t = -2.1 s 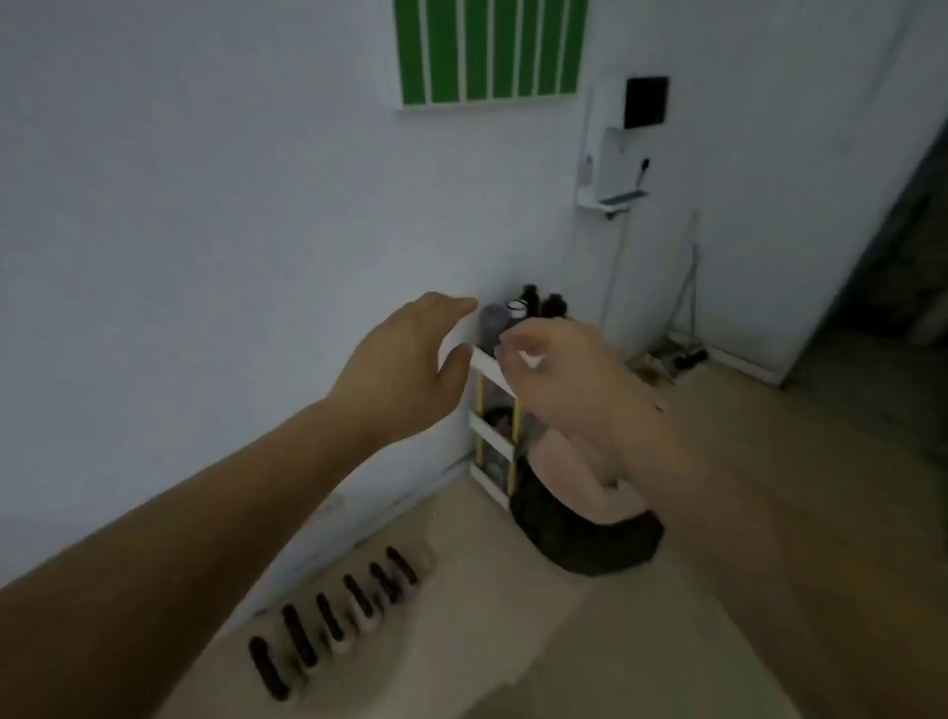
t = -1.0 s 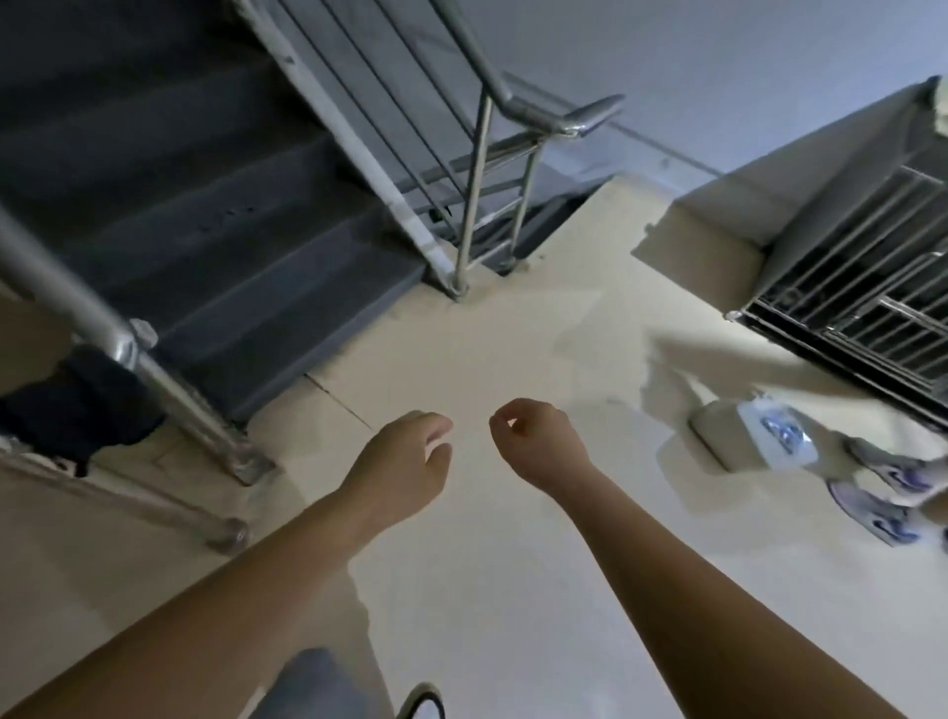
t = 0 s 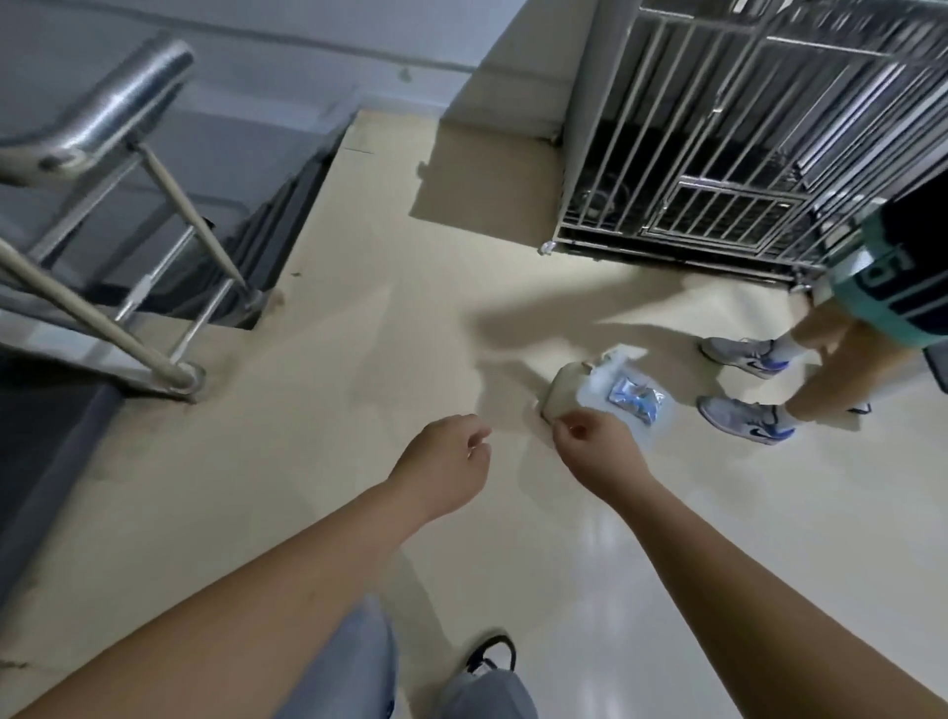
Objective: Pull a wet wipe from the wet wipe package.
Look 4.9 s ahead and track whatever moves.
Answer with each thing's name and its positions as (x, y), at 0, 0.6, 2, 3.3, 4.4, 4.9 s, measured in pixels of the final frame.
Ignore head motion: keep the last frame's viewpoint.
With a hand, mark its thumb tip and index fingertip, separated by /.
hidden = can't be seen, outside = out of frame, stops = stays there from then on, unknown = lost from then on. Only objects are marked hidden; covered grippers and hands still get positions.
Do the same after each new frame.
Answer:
silver and blue wet wipe package: (634, 397) (632, 393) (623, 400) (609, 395) (621, 379) (608, 307)
white wet wipe: hidden hidden hidden (624, 384) (618, 351) (552, 267)
left hand: (482, 447)/(486, 443) (592, 379)/(591, 382) (620, 384)/(619, 381) (620, 379)/(620, 378) (631, 338)/(619, 336) (564, 268)/(557, 259)
right hand: (562, 428)/(562, 451) (634, 397)/(637, 396) (603, 400)/(621, 384) (620, 386)/(617, 390) (632, 351)/(621, 353) (561, 260)/(569, 282)

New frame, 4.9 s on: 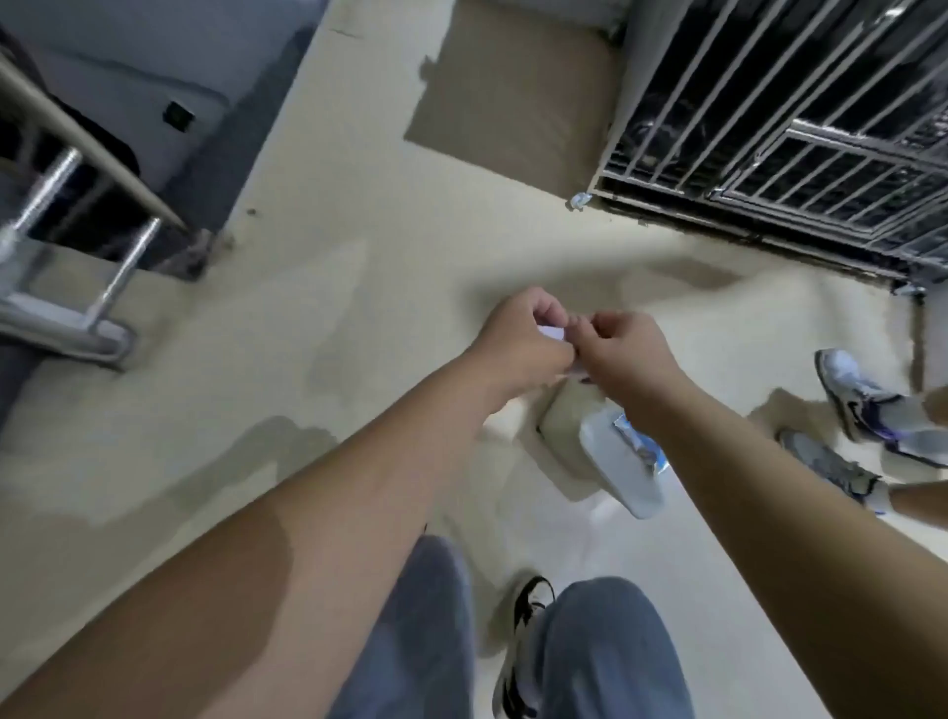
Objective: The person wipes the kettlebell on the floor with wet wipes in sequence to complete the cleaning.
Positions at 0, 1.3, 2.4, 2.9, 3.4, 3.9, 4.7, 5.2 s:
white wet wipe: (554, 335) hidden hidden hidden hidden outside outside hidden

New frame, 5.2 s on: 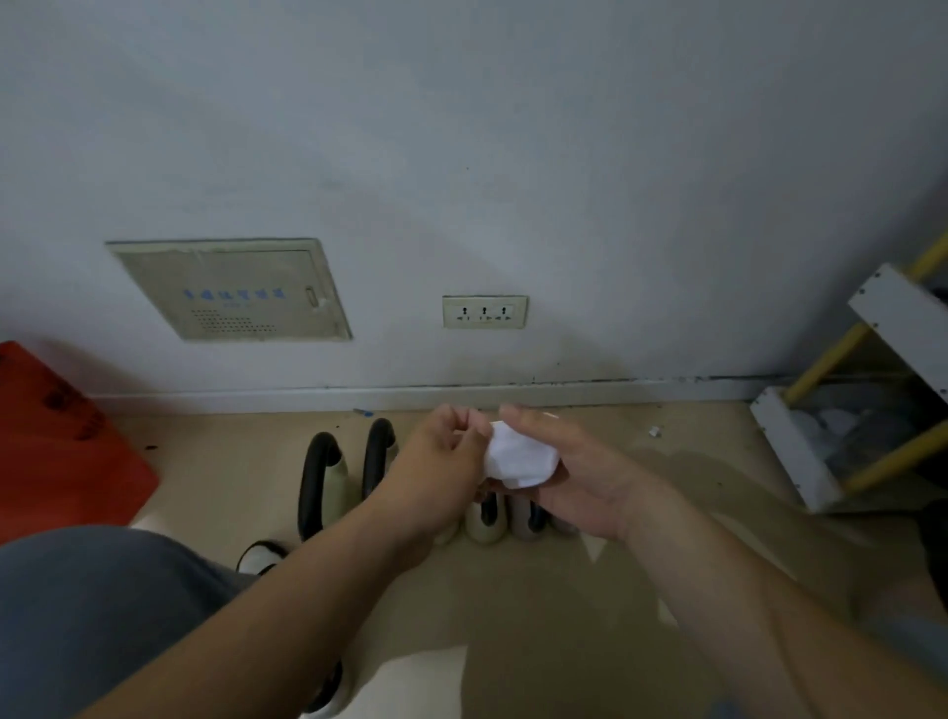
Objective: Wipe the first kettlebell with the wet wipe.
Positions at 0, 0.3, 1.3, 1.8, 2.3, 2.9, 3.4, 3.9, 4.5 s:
white wet wipe: (518, 455) (534, 438) (506, 442) (428, 446) (409, 467) (359, 453) (297, 466) (275, 441) (283, 460)
left hand: (483, 417)/(491, 433) (482, 391)/(490, 403) (492, 398)/(486, 408) (427, 420)/(432, 417) (382, 466)/(382, 465) (326, 439)/(363, 437) (261, 443)/(299, 444) (282, 447)/(289, 459) (294, 454)/(325, 479)
right hand: (497, 414)/(476, 431) (547, 391)/(510, 422) (533, 434)/(551, 433) (442, 407)/(429, 430) (395, 438)/(414, 459) (339, 404)/(352, 436) (284, 422)/(282, 444) (307, 467)/(303, 428) (319, 457)/(347, 458)

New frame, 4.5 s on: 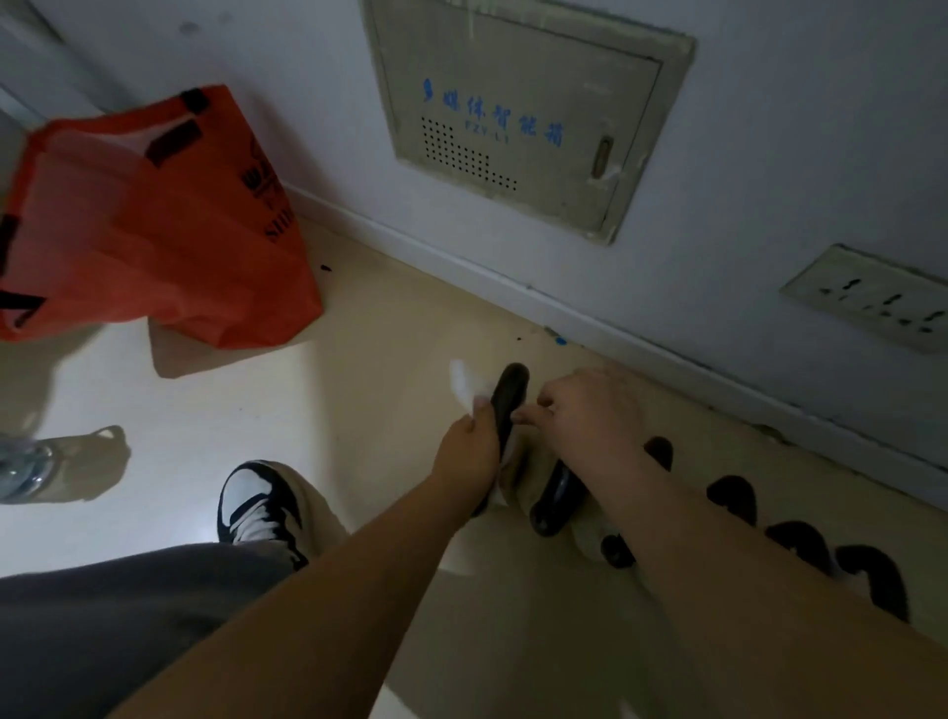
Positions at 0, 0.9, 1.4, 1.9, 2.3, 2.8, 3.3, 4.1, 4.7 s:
white wet wipe: (467, 387) (418, 694) (486, 669) (457, 624) (441, 605) (450, 627) (477, 683) (454, 647) (505, 716)
cream kettlebell with black handle: (508, 437) (461, 680) (483, 709) (476, 696) (473, 689) (483, 694) (461, 683) (494, 701) (497, 703)
left hand: (485, 390)/(506, 435) (403, 635)/(426, 649) (482, 684)/(450, 676) (451, 628)/(433, 621) (441, 629)/(421, 618) (451, 643)/(433, 616) outside/(505, 666) (475, 676)/(460, 656) (481, 713)/(500, 687)
right hand: (512, 407)/(543, 421) outside/(497, 693) outside outside outside outside outside outside/(532, 718) outside

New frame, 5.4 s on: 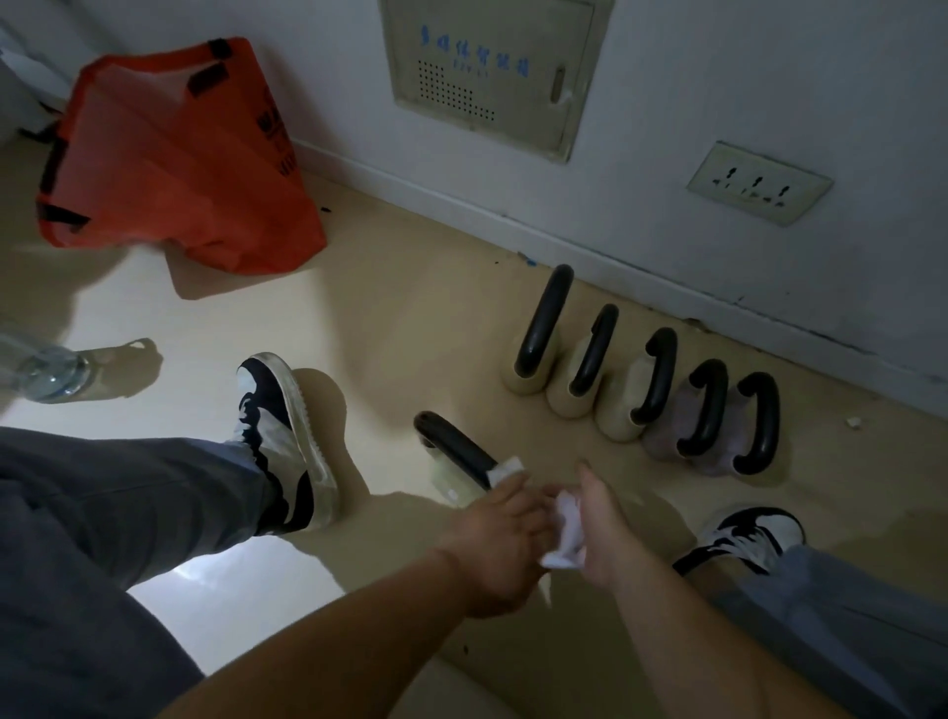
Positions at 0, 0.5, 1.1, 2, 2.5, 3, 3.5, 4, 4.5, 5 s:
white wet wipe: (560, 531) (553, 521) (384, 391) (432, 500) (472, 422) (450, 433) (451, 479) (437, 509) (451, 477) (443, 410)
cream kettlebell with black handle: (467, 464) (457, 456) (470, 472) (475, 456) (489, 453) (482, 451) (469, 461) (468, 467) (469, 468) (483, 468)
left hand: (541, 560)/(552, 550) (533, 513)/(536, 510) (381, 412)/(379, 417) (452, 495)/(469, 516) (488, 440)/(486, 459) (477, 445)/(486, 470) (460, 482)/(472, 491) (455, 498)/(483, 522) (444, 468)/(471, 505) (468, 406)/(466, 440)
right hand: (575, 462)/(538, 494) (569, 459)/(535, 485) (530, 458)/(514, 486) (469, 477)/(507, 418) (489, 457)/(477, 437) (480, 445)/(478, 423) (480, 443)/(478, 411) (483, 445)/(479, 419) (474, 453)/(475, 420) (490, 482)/(458, 407)

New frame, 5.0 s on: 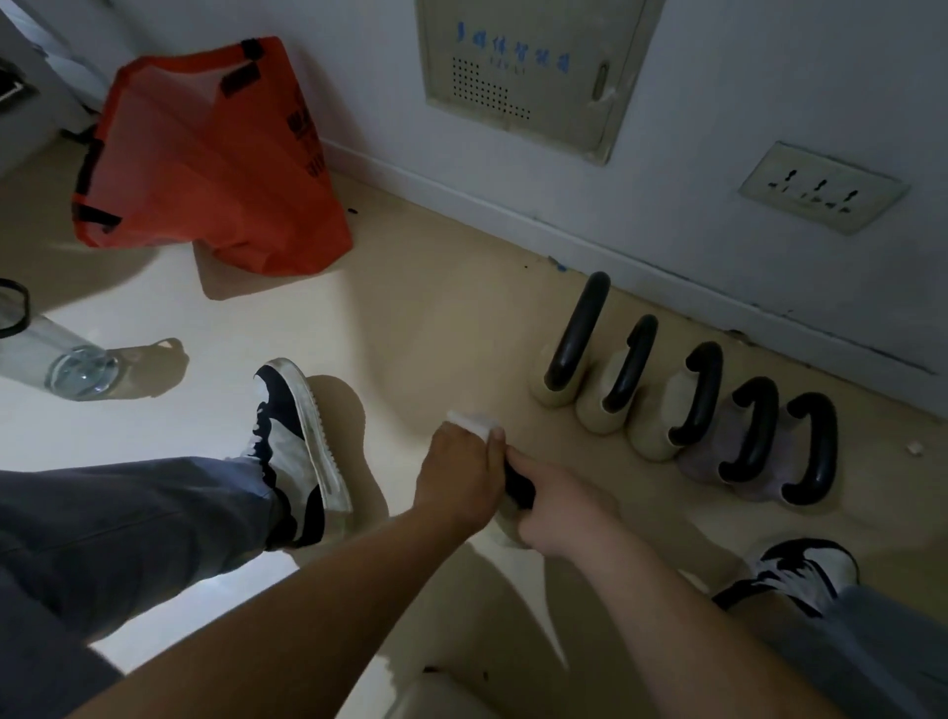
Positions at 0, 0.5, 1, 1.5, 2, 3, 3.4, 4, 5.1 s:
white wet wipe: (470, 426) (483, 449) (486, 420) (550, 455) (498, 461) (517, 453) (377, 483) (471, 416) (494, 474)
cream kettlebell with black handle: (511, 489) (511, 497) (520, 495) (536, 492) (529, 496) (534, 499) (503, 498) (521, 508) (522, 498)
left hand: (496, 422)/(493, 458) (499, 439)/(474, 479) (490, 438)/(480, 441) (564, 472)/(546, 481) (506, 456)/(489, 487) (528, 455)/(522, 481) (404, 472)/(407, 464) (486, 416)/(483, 421) (489, 485)/(519, 506)
right hand: (519, 505)/(486, 423) (528, 507)/(524, 480) (527, 512)/(543, 484) (553, 500)/(559, 491) (582, 543)/(572, 500) (592, 494)/(569, 483) (575, 523)/(552, 471) (529, 532)/(537, 549) (512, 532)/(531, 468)

